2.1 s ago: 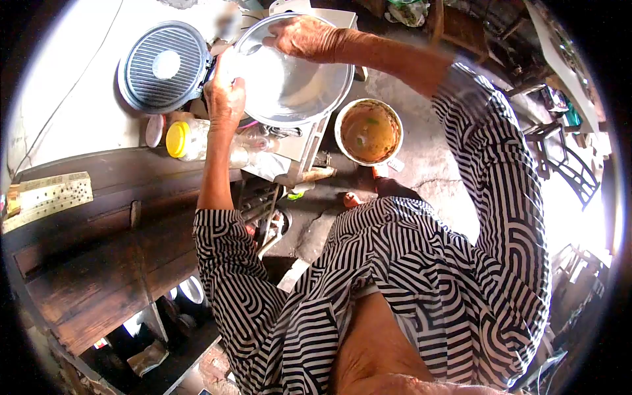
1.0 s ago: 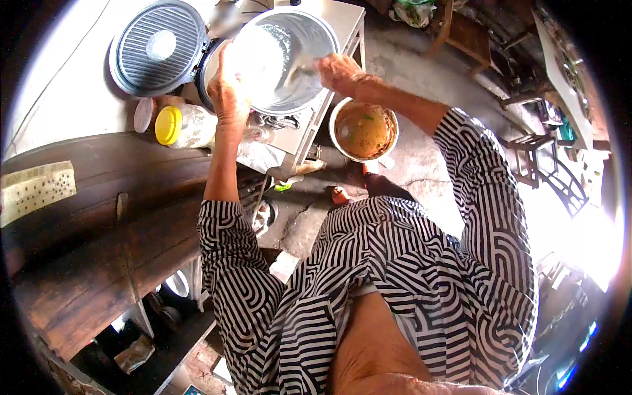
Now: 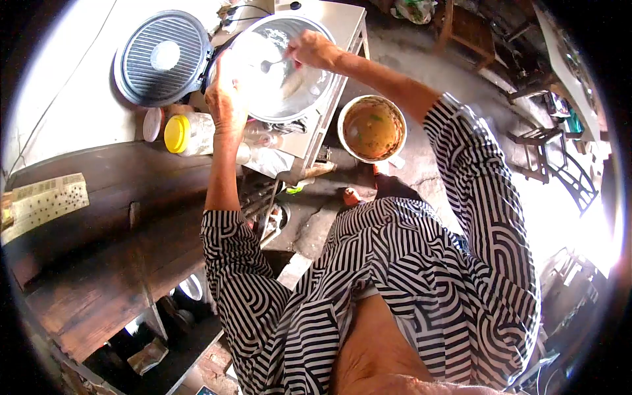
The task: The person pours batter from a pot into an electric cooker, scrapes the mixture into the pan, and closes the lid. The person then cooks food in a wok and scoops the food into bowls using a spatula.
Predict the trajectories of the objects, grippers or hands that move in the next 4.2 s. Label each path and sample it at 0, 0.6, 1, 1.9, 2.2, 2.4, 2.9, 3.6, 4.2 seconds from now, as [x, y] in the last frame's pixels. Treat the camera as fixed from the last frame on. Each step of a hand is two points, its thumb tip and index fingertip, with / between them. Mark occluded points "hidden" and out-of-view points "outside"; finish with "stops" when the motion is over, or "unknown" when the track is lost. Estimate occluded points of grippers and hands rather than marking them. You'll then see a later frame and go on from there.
metal pot: [281, 68] [285, 59] [291, 43] [251, 40] [231, 43] [208, 46] [183, 59] [170, 60] [169, 63]
metal spoon: [275, 62] [276, 51] [284, 41] [266, 31] [257, 41] [251, 48] [227, 65] [210, 88] [214, 76]
left hand: [236, 74]/[227, 51] [237, 65]/[231, 40] [243, 51]/[238, 26] [215, 55]/[207, 35] [202, 57]/[194, 37] [187, 64]/[175, 43] [167, 76]/[157, 59] [157, 81]/[146, 63] [156, 82]/[146, 65]
right hand: [299, 55]/[294, 56] [296, 55]/[296, 48] [301, 40]/[298, 44] [268, 24]/[266, 24] [277, 41]/[280, 37] [265, 48]/[260, 45] [247, 72]/[238, 66] [237, 96]/[221, 86] [229, 71]/[227, 72]

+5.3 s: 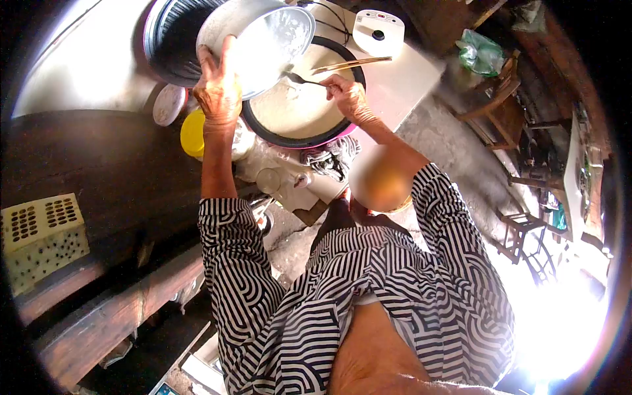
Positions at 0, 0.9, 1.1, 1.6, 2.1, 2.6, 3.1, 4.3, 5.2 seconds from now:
metal pot: [258, 45] [271, 38] [273, 36] [276, 30] [275, 28] [270, 28] [274, 40] [275, 128] [275, 176]
metal spoon: [308, 82] [298, 47] [293, 52] [296, 43] [318, 79] [312, 77] [316, 74] [295, 144] [294, 171]
pair of wooden chopsticks: [352, 64] [352, 64] [352, 64] [352, 64] [352, 64] [352, 64] [352, 64] [352, 64] [346, 45]
left hand: [233, 64]/[228, 36] [240, 63]/[250, 37] [240, 60]/[252, 34] [249, 54]/[263, 27] [255, 44]/[266, 22] [249, 46]/[256, 21] [249, 58]/[260, 32] [252, 164]/[233, 147] [255, 218]/[230, 193]
right hand: [330, 85]/[323, 84] [315, 56]/[310, 48] [316, 60]/[305, 49] [310, 45]/[303, 46] [336, 86]/[330, 85] [328, 84]/[326, 86] [330, 79]/[325, 77] [364, 98]/[362, 97] [360, 27]/[358, 25]

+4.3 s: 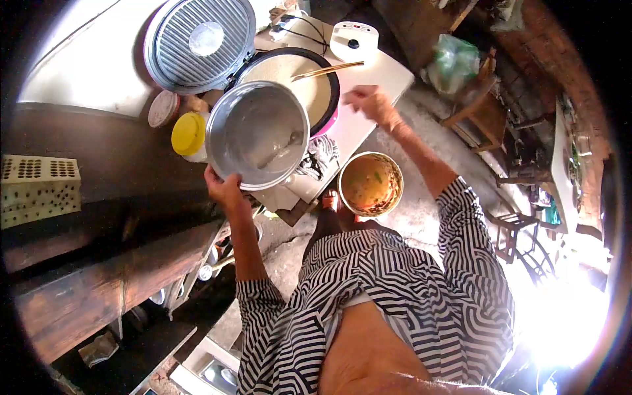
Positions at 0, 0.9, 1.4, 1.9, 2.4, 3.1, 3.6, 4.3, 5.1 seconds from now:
metal pot: [258, 135] [260, 186] [260, 178] [260, 178] [256, 186] [351, 166] [396, 183] [376, 186] [374, 186]
metal spoon: [279, 151] [279, 179] [277, 176] [278, 177] [272, 184] [330, 168] [382, 180] [373, 185] [375, 180]
pair of wooden chopsticks: [328, 70] [327, 46] [314, 57] [341, 51] [290, 64] [268, 70] [325, 60] [304, 73] [289, 72]
left hand: [235, 174]/[216, 158] [242, 231]/[215, 207] [240, 224]/[214, 201] [241, 223]/[215, 202] [238, 230]/[214, 211] [310, 185]/[300, 160] [367, 188]/[363, 168] [358, 189]/[354, 177] [343, 196]/[336, 180]
right hand: [348, 99]/[346, 98] [340, 26]/[339, 24] [311, 42]/[313, 43] [349, 37]/[348, 40] [286, 54]/[289, 50] [264, 53]/[267, 56] [349, 37]/[344, 41] [352, 55]/[337, 57] [311, 54]/[306, 58]

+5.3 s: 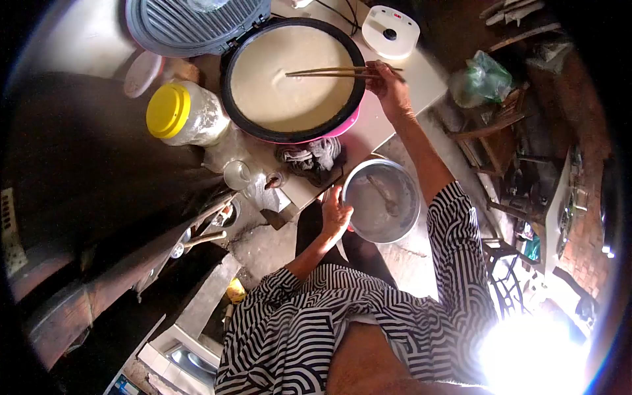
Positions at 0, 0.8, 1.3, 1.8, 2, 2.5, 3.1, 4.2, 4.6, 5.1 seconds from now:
metal pot: [380, 200] [374, 187] [373, 178] [385, 171] [391, 161] [408, 132] [412, 136] [432, 161] [457, 193] [420, 212]
metal spoon: [381, 195] [381, 185] [375, 172] [384, 158] [391, 155] [404, 128] [404, 127] [438, 165] [448, 178] hidden
pair of wooden chopsticks: [342, 72] [339, 60] [404, 181] [397, 172] [403, 163] [419, 145] [421, 151] [440, 175] [462, 205] [429, 219]
pink cooker lid with ribbed gray underside: [199, 14] [199, 14] [199, 14] [199, 14] [199, 14] [185, 16] [195, 17] [263, 85] [268, 90] [262, 86]
left hand: [347, 206]/[343, 188] [339, 197]/[331, 180] [332, 196]/[321, 170] [332, 187]/[325, 156] [333, 175]/[328, 143] outside [116, 16]/[128, 15] [260, 98]/[255, 90] [291, 129]/[284, 115] [324, 250]/[324, 248]
right hand: [380, 63]/[369, 64] [376, 44]/[366, 48] [435, 161]/[428, 161] [430, 192]/[430, 177] [432, 186]/[428, 184] [450, 164]/[447, 171] [449, 172]/[447, 173] [465, 196]/[463, 196] [479, 225]/[476, 225] [455, 230]/[456, 221]

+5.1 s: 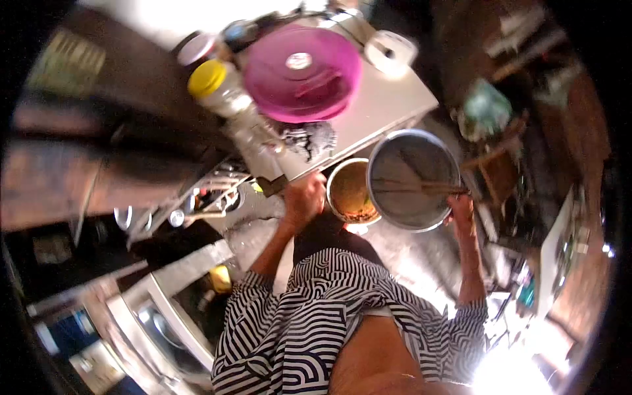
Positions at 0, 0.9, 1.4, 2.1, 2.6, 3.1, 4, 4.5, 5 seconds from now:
metal pot: [414, 180] [167, 297] [139, 333] [146, 339] [166, 357] stops
metal spoon: hidden hidden [136, 331] [148, 340] [165, 355] [163, 358] hidden hidden hidden
pair of wooden chopsticks: [423, 188] [169, 299] [138, 329] [143, 336] [162, 354] [160, 358] [153, 356] stops
left hand: [320, 183]/[320, 182] [212, 329]/[212, 327] [209, 346]/[209, 344] [209, 356]/[210, 355] [225, 375]/[224, 372] [229, 375]/[229, 372] [220, 352]/[221, 351] [188, 345]/[189, 344] [149, 295]/[152, 299]
right hand: [448, 198]/[449, 193] [164, 288]/[164, 281] [129, 321]/[130, 319] [136, 330]/[137, 328] [155, 351]/[156, 349] [156, 353]/[158, 353] [174, 332]/[174, 331] [143, 334]/[141, 333] [186, 247]/[187, 239]

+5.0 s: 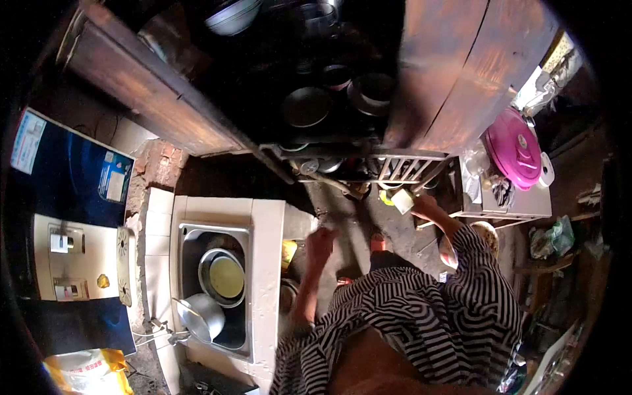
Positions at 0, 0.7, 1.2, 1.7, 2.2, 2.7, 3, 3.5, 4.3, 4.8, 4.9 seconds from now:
stack of white bowls: hidden hidden hidden hidden hidden hidden hidden [491, 262] [487, 381] outside outside
left hand: [336, 232]/[331, 240] [311, 91]/[308, 89] [329, 84]/[327, 82] [360, 86]/[360, 82] [374, 90]/[375, 86] [403, 137]/[405, 130] [417, 178]/[420, 171] [489, 249]/[496, 248] [494, 373]/[496, 373] outside outside
right hand: [411, 208]/[414, 201] [463, 267]/[461, 269] [449, 280]/[446, 283] [450, 280]/[446, 283] [441, 283]/[435, 285] [443, 310]/[435, 308] [437, 331]/[432, 330] [441, 352]/[440, 350] outside outside outside

